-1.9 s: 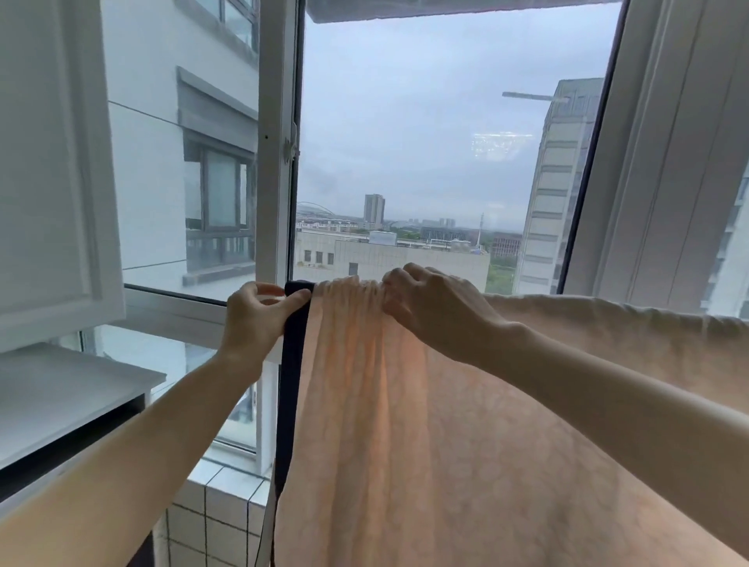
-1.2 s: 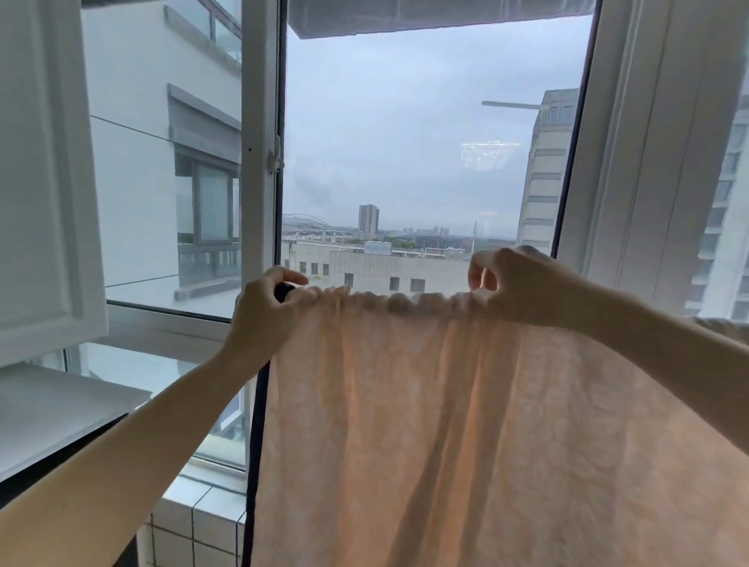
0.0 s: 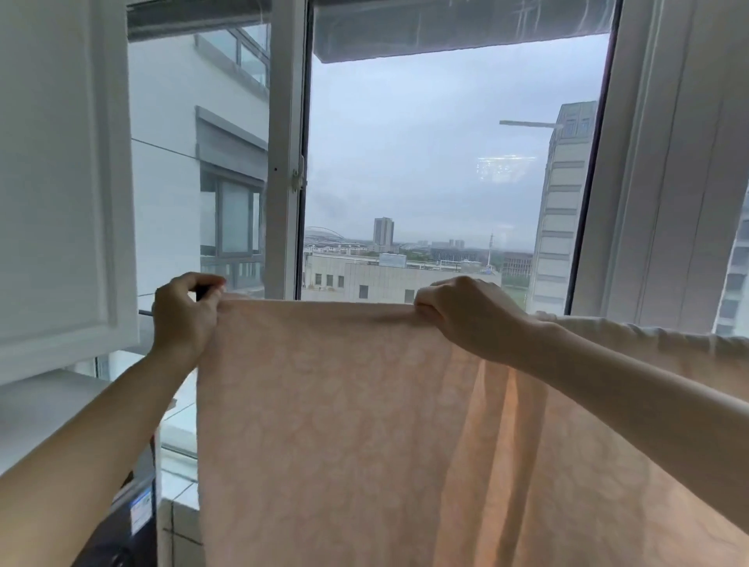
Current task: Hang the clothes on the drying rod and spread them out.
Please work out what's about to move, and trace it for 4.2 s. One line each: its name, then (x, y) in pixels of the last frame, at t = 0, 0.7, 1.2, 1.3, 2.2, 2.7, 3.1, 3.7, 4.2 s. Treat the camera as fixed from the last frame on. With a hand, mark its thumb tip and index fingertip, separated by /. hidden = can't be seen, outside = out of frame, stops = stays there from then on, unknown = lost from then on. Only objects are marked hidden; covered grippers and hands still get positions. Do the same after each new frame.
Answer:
peach patterned blanket with navy trim: (445, 438) (435, 444) (429, 456) (431, 458) (554, 487) (659, 513) (703, 525) (702, 522) (727, 528)
left hand: (220, 288)/(225, 281) (307, 305)/(310, 312) (277, 314)/(287, 310) (294, 305)/(306, 294) (413, 320)/(410, 311) (481, 320)/(486, 324) (430, 311)/(427, 318) (524, 319)/(528, 322) (681, 341)/(666, 329)
right hand: (424, 300)/(434, 314) (356, 294)/(374, 310) (375, 295)/(387, 309) (377, 298)/(391, 313) (585, 326)/(579, 318) (666, 329)/(669, 333) outside outside outside

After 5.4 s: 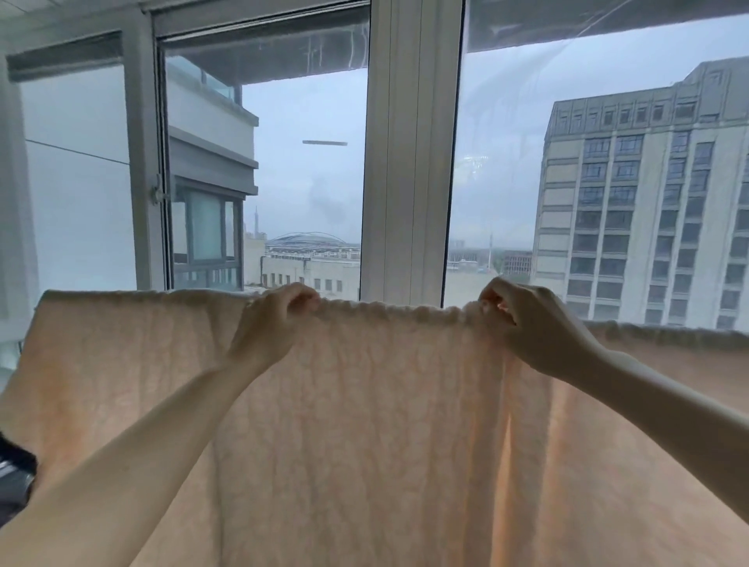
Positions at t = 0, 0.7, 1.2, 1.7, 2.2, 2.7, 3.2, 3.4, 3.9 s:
peach patterned blanket with navy trim: (386, 435) (410, 431) (430, 430) (487, 444) (671, 490) (713, 502) (745, 506) outside outside
left hand: (320, 297)/(320, 300) (312, 295)/(326, 290) (383, 301)/(380, 307) (348, 292)/(352, 304) (635, 328)/(607, 317) (599, 315)/(587, 314) (650, 315)/(628, 317) outside/(734, 339) (699, 320)/(702, 331)
right hand: (482, 301)/(481, 308) (549, 305)/(553, 305) (566, 316)/(573, 321) (686, 310)/(688, 323) outside outside outside outside outside

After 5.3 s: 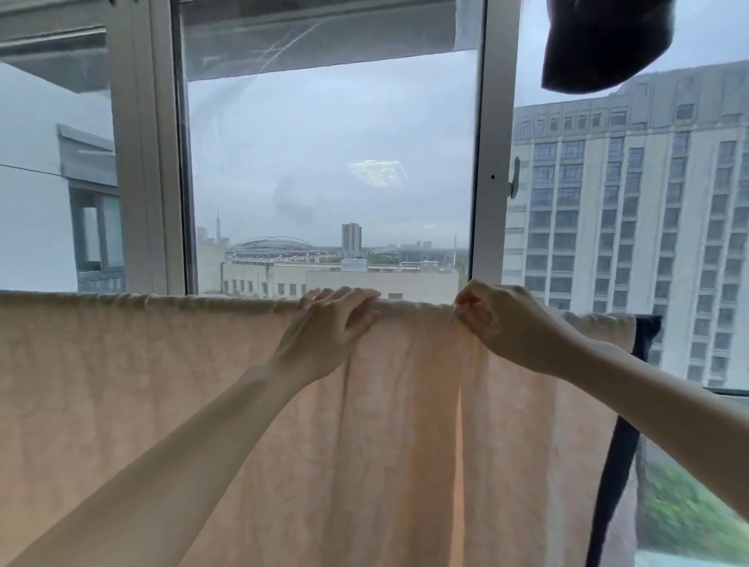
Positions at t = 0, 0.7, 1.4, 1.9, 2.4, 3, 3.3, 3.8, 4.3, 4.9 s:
peach patterned blanket with navy trim: (339, 435) (357, 429) (450, 449) (546, 504) (631, 529) (568, 514) (536, 503) (566, 478) (484, 473) (340, 429)
left hand: (378, 310)/(377, 296) (402, 302)/(390, 303) (532, 305)/(532, 308) (592, 294)/(589, 302) (708, 327)/(701, 330) (615, 320)/(611, 312) (556, 320)/(560, 315) (590, 309)/(594, 312) (496, 312)/(490, 308) (299, 311)/(307, 296)
right hand: (455, 310)/(455, 305) (570, 311)/(557, 302) (620, 306)/(614, 312) (686, 281)/(676, 285) outside (655, 382)/(632, 383) (642, 367)/(639, 384) (695, 352)/(681, 364) (622, 312)/(584, 313) (388, 305)/(400, 314)

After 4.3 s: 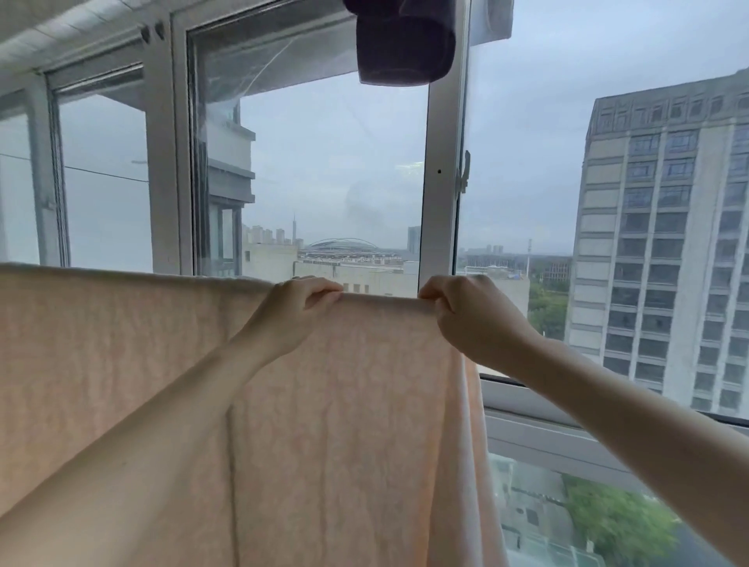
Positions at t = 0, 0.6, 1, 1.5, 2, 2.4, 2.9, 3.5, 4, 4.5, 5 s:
peach patterned blanket with navy trim: (275, 427) (206, 383) (164, 372) (154, 367) (134, 360) (81, 354) (29, 339) (40, 337) (23, 335) outside outside
left hand: (339, 292)/(345, 290) (199, 285)/(212, 274) (169, 275)/(172, 275) (148, 270)/(155, 274) (104, 268)/(118, 269) (51, 274)/(63, 265) (43, 255)/(45, 256) (20, 267)/(34, 263) outside/(9, 261) outside outside
right hand: (441, 296)/(417, 297) (254, 281)/(270, 291) (208, 272)/(214, 275) (196, 270)/(210, 275) (147, 278)/(164, 279) (86, 270)/(101, 267) (80, 253)/(74, 255) (47, 265)/(59, 264) (19, 265)/(34, 267) outside outside

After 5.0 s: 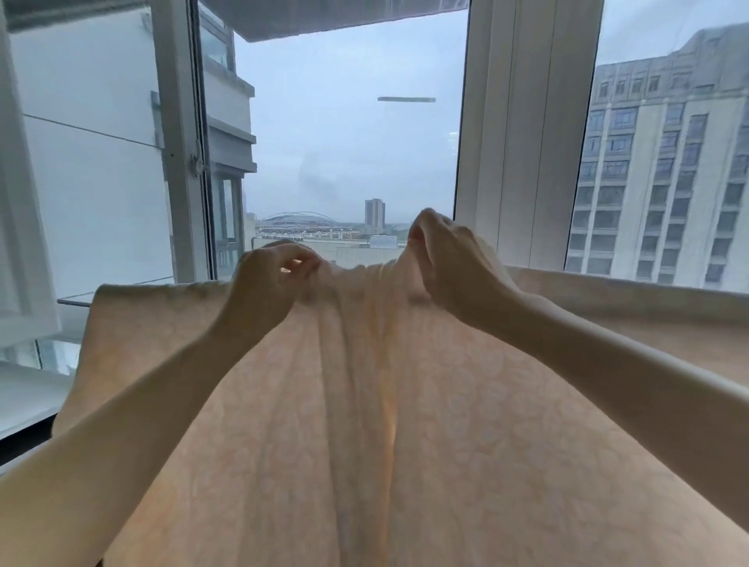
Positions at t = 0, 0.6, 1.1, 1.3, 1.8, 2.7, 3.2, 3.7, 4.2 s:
peach patterned blanket with navy trim: (398, 421) (375, 410) (293, 399) (248, 382) (183, 406) (193, 410) (250, 407) (381, 422) (408, 444)
left hand: (314, 261)/(318, 260) (225, 288)/(235, 279) (141, 284)/(152, 283) (104, 255)/(114, 256) (82, 297)/(93, 306) (107, 294)/(115, 297) (212, 289)/(220, 282) (265, 280)/(268, 280) (265, 291)/(264, 293)
right hand: (413, 233)/(416, 242) (322, 284)/(343, 281) (244, 270)/(260, 278) (216, 225)/(228, 235) (140, 286)/(153, 285) (165, 274)/(179, 284) (238, 284)/(242, 283) (412, 291)/(411, 289) (423, 334)/(431, 335)

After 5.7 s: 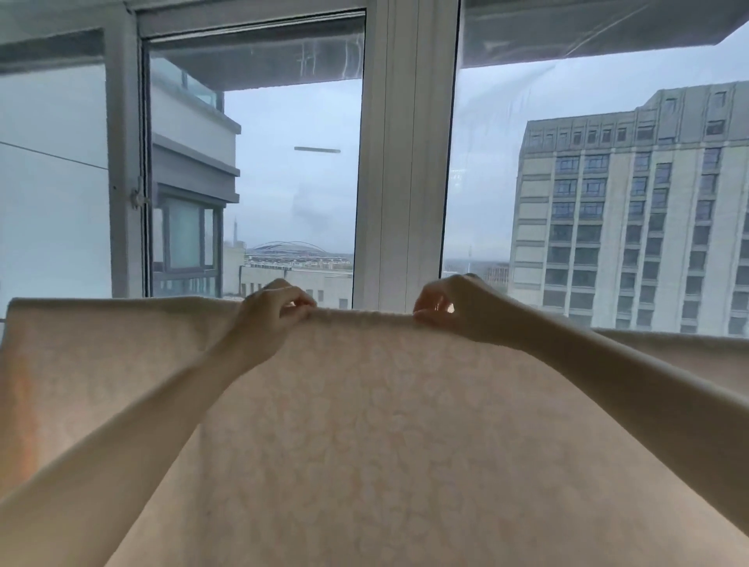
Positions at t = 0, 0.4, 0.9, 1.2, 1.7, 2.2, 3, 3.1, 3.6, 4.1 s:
peach patterned blanket with navy trim: (374, 438) (445, 452) (430, 452) (437, 443) (448, 441) (549, 450) outside (721, 455) outside outside
left hand: (308, 311)/(314, 309) (396, 309)/(398, 315) (384, 279)/(387, 285) (385, 289)/(387, 295) (423, 300)/(420, 307) (573, 332)/(560, 318) (659, 298)/(635, 343) (661, 288)/(628, 326) outside/(707, 337) outside/(728, 335)
right hand: (415, 315)/(417, 315) (482, 317)/(479, 323) (476, 282)/(476, 291) (472, 294)/(467, 301) (481, 305)/(478, 312) (611, 336)/(601, 329) outside outside/(746, 282) outside outside

